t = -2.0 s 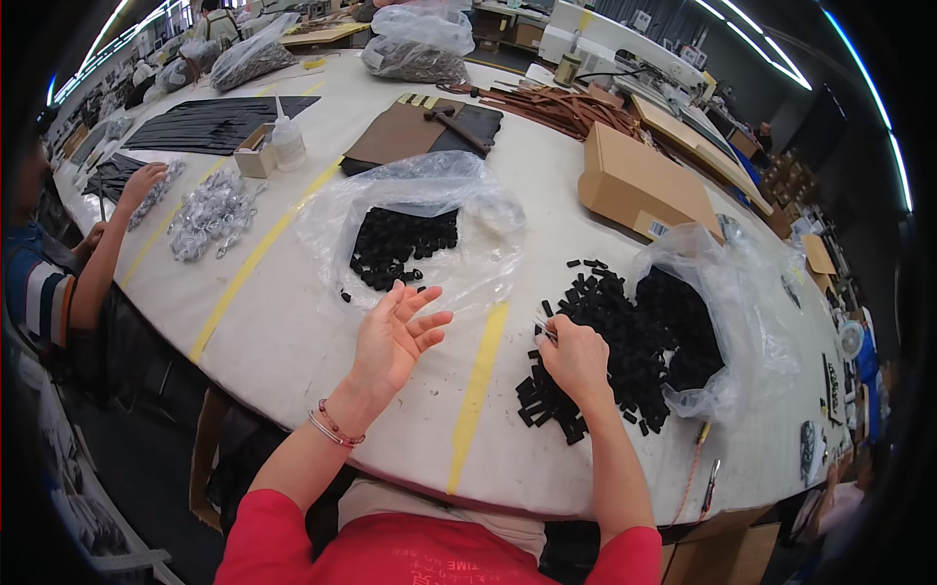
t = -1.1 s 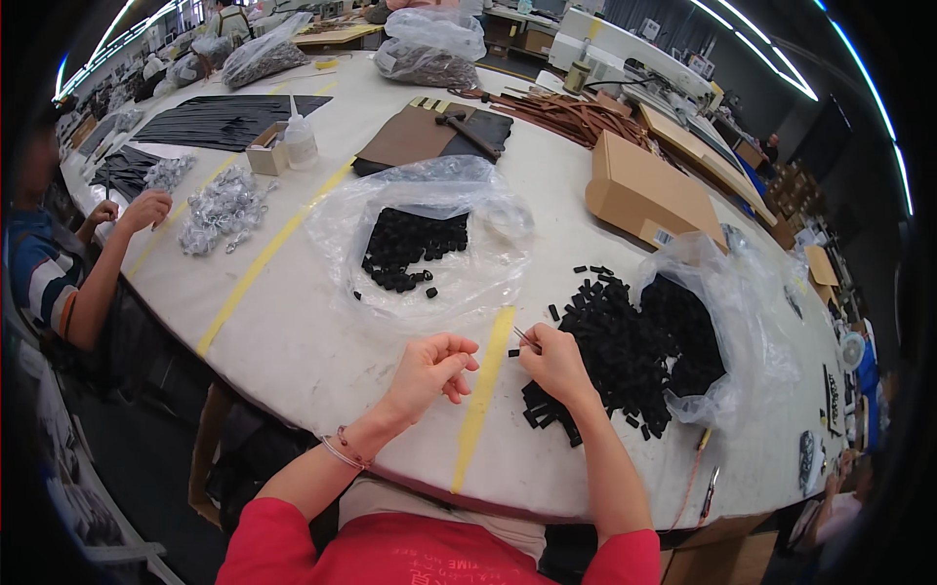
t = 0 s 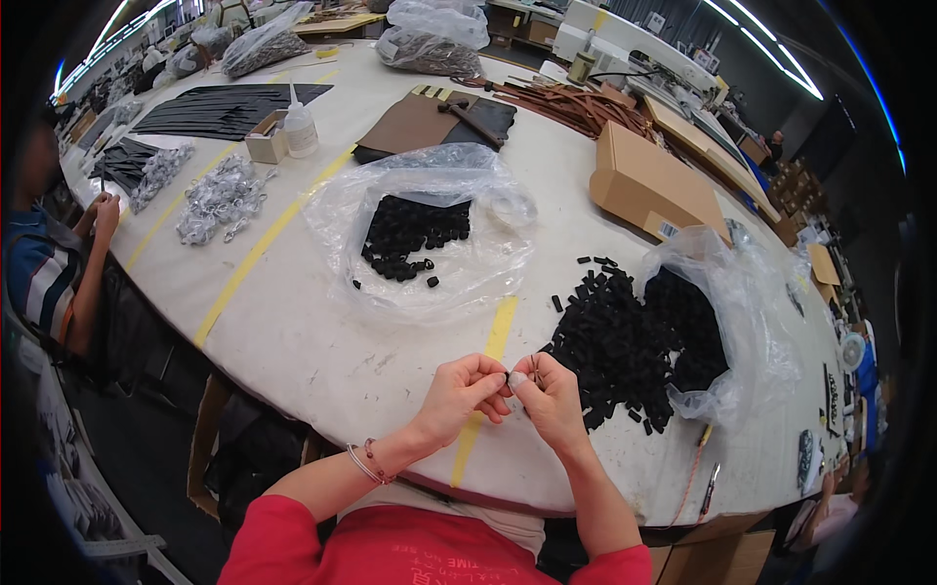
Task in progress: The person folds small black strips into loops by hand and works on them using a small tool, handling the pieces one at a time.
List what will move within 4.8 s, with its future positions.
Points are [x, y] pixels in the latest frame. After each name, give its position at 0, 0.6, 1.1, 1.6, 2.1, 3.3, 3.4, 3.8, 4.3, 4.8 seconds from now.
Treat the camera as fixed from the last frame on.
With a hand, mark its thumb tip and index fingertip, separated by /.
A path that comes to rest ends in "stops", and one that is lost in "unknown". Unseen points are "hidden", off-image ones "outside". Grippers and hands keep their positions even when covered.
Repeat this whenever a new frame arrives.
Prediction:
metal tweezers: [533, 371] [527, 384] [506, 413] [540, 384] [524, 394] [497, 394] [497, 394] [500, 396] [497, 396] [509, 377]
small black strip: [507, 376] [505, 385] [500, 400] [502, 394] [498, 414] [481, 385] [481, 385] [481, 387] [483, 389] [496, 368]
left hand: [499, 378]/[506, 376] [496, 386]/[500, 388] [494, 386]/[494, 394] [496, 398]/[495, 396] [490, 410]/[492, 408] [473, 383]/[491, 379] [472, 384]/[490, 379] [473, 386]/[493, 384] [477, 388]/[492, 388] [473, 364]/[483, 377]
right hand: [518, 377]/[517, 380] [511, 394]/[512, 392] [503, 400]/[510, 394] [513, 390]/[511, 388] [507, 414]/[509, 408] [501, 403]/[492, 399] [503, 403]/[493, 400] [504, 404]/[493, 400] [500, 405]/[492, 402] [508, 384]/[507, 368]

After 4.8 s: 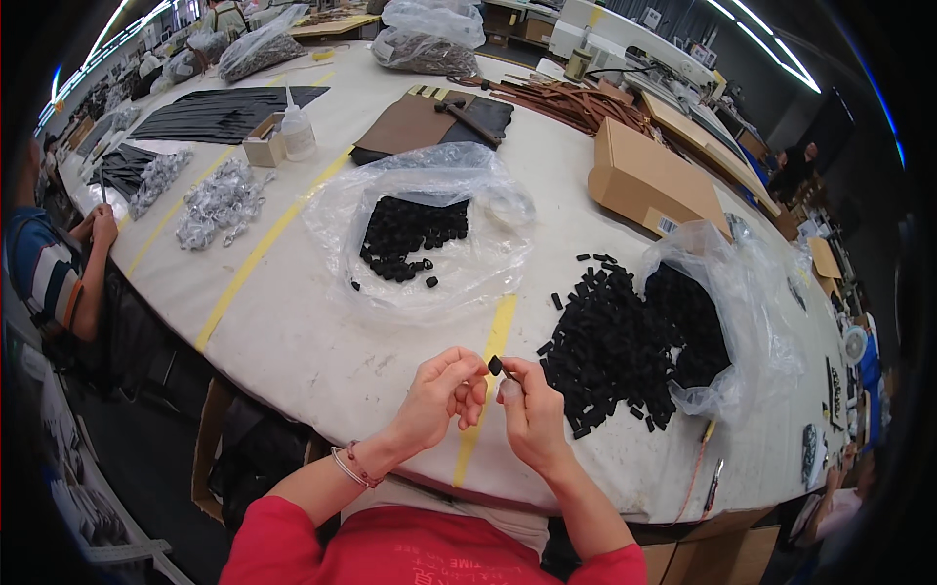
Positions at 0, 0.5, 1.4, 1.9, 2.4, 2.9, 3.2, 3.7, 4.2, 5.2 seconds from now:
metal tweezers: [508, 374] [511, 376] [535, 315] [529, 376] [529, 380] [527, 383] [516, 401] [501, 411] [532, 387] [528, 394]
small black strip: [495, 366] [456, 328] hidden hidden hidden hidden hidden hidden hidden hidden
small black strip: hidden hidden hidden [500, 373] [499, 386] [502, 380] [502, 388] [500, 395] [503, 412] [488, 390]
left hand: [472, 362]/[482, 376] [449, 332]/[464, 341] [481, 458]/[497, 452] [492, 383]/[507, 369] [491, 388]/[491, 378] [496, 393]/[487, 397] [497, 394]/[491, 394] [495, 390]/[497, 393] [493, 415]/[493, 411] [482, 391]/[479, 387]
right hand: [507, 382]/[506, 366] [515, 376]/[511, 371] [549, 324]/[553, 322] [510, 381]/[510, 385] [508, 392]/[505, 387] [512, 388]/[511, 386] [510, 396]/[513, 392] [505, 399]/[511, 394] [507, 390]/[502, 391] [500, 399]/[512, 390]

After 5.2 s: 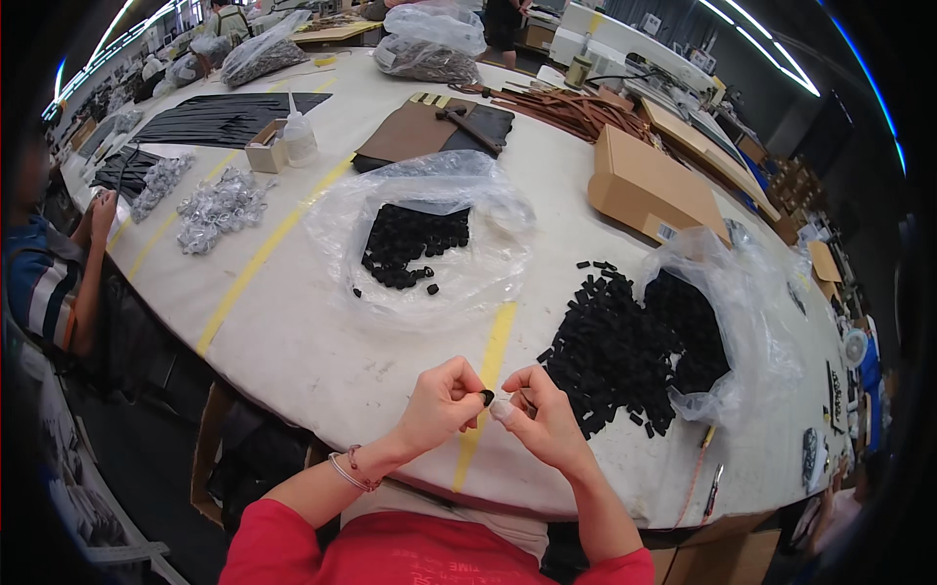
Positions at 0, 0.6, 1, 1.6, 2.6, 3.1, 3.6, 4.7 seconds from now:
metal tweezers: [527, 401] [499, 401] [498, 416] [495, 422] [488, 391] [489, 391] [504, 386] [506, 402]
left hand: [482, 397]/[479, 393] [474, 398]/[489, 390] [477, 407]/[492, 405] [480, 410]/[494, 411] [465, 388]/[474, 374] [474, 377]/[488, 373] [466, 381]/[479, 379] [473, 394]/[488, 409]
right hand: [499, 406]/[511, 396] [504, 411]/[499, 408] [506, 419]/[497, 421] [502, 426]/[499, 429] [486, 396]/[489, 395] [492, 395]/[494, 393] [505, 388]/[507, 384] [505, 404]/[509, 394]

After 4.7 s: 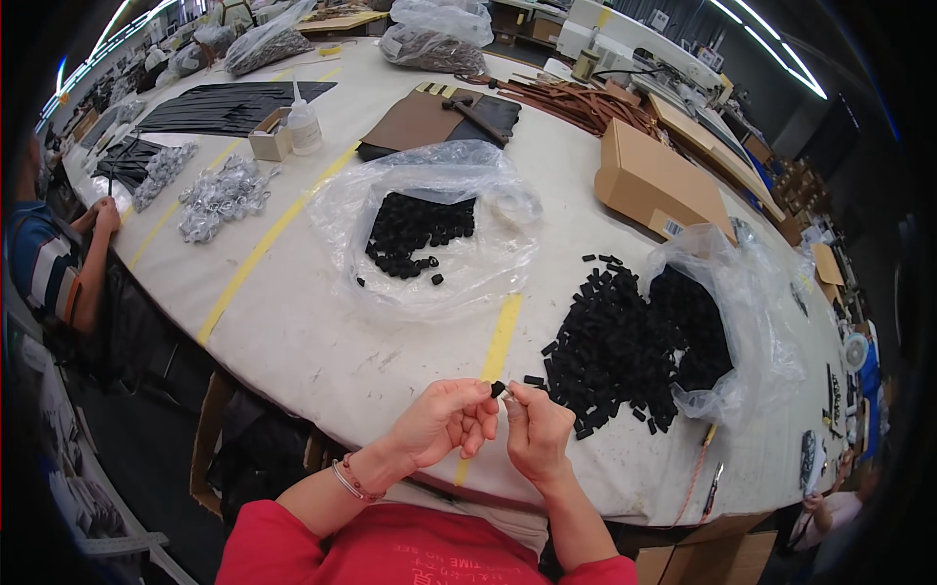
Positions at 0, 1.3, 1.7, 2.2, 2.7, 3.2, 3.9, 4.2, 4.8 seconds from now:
metal tweezers: [511, 395] [558, 343] [540, 374] [540, 381] [535, 372] [528, 395] [538, 363] [535, 374] [524, 380]
small black strip: hidden hidden [510, 373] [510, 398] [513, 374] [523, 381] [523, 396] [514, 399] [508, 385]
left hand: [479, 386]/[493, 402] [483, 359]/[491, 359] [505, 376]/[513, 371] [506, 384]/[511, 381] [506, 379]/[498, 380] [517, 375]/[517, 381] [514, 395]/[509, 398] [510, 396]/[507, 398] [504, 386]/[501, 379]
right hand: [510, 397]/[514, 387] [559, 352]/[561, 349] [519, 373]/[517, 375] [519, 394]/[517, 394] [521, 378]/[524, 379] [524, 386]/[531, 383] [525, 380]/[522, 380] [519, 397]/[526, 394] [514, 377]/[524, 372]

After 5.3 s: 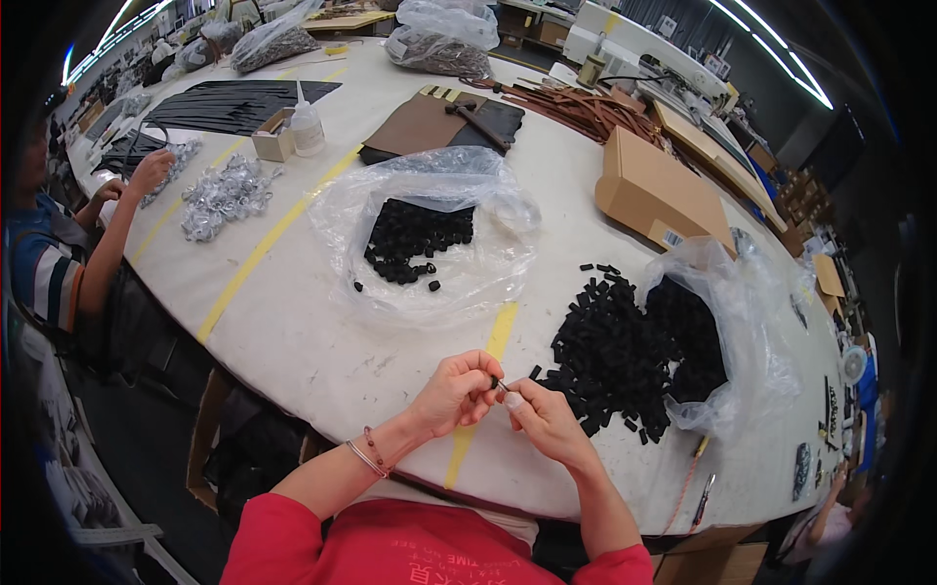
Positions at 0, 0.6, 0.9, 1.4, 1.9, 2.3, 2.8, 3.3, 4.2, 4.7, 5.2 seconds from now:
metal tweezers: [505, 388] [503, 402] [509, 381] [503, 404] [535, 351] [538, 354] [517, 391] [527, 397] [524, 396] stops
small black strip: hidden hidden hidden hidden hidden [513, 380] [492, 392] [465, 426] [494, 393] stops
left hand: [487, 382]/[499, 376] [487, 393]/[504, 395] [494, 392]/[501, 384] [482, 385]/[487, 401] [464, 330]/[479, 333] [496, 381]/[502, 377] [483, 386]/[489, 379] [459, 407]/[460, 399] [484, 389]/[490, 398] [487, 410]/[487, 405] [485, 401]/[485, 398]
right hand: [513, 397]/[507, 400] [512, 411]/[504, 411] [516, 387]/[512, 380] [507, 410]/[505, 391] [544, 373]/[544, 359] [521, 381]/[521, 356] [504, 400]/[504, 388] [515, 399]/[513, 389] [502, 401]/[501, 396] stops

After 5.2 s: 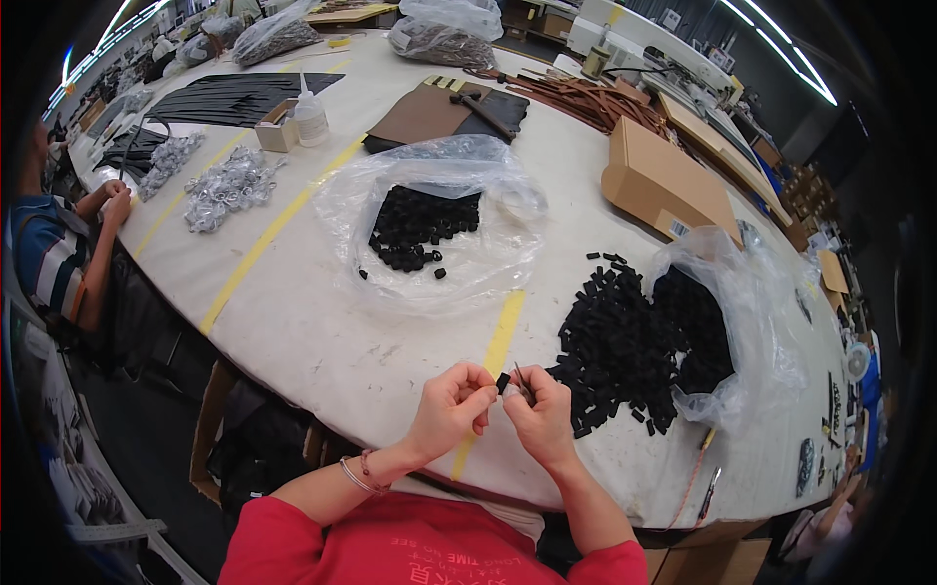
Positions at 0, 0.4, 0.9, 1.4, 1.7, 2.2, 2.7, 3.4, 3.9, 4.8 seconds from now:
metal tweezers: [524, 383] [522, 387] [525, 393] [502, 415] [526, 378] [522, 384] [510, 380] [500, 407] [503, 386] [563, 376]
small black strip: [502, 383] [502, 382] [506, 387] [502, 396] [506, 405] [500, 402] [490, 383] [490, 397] [489, 377] [459, 306]
left hand: [492, 390]/[491, 387] [491, 394]/[489, 393] [493, 386]/[497, 391] [495, 396]/[494, 396] [500, 409]/[497, 404] [495, 405]/[491, 400] [487, 381]/[496, 375] [482, 395]/[497, 394] [486, 381]/[497, 377] [452, 309]/[467, 326]
right hand: [510, 389]/[512, 386] [510, 388]/[512, 385] [515, 392]/[515, 388] [504, 402]/[512, 393] [512, 391]/[505, 390] [507, 408]/[512, 403] [511, 396]/[514, 392] [507, 414]/[504, 412] [509, 393]/[514, 391] [545, 384]/[546, 371]

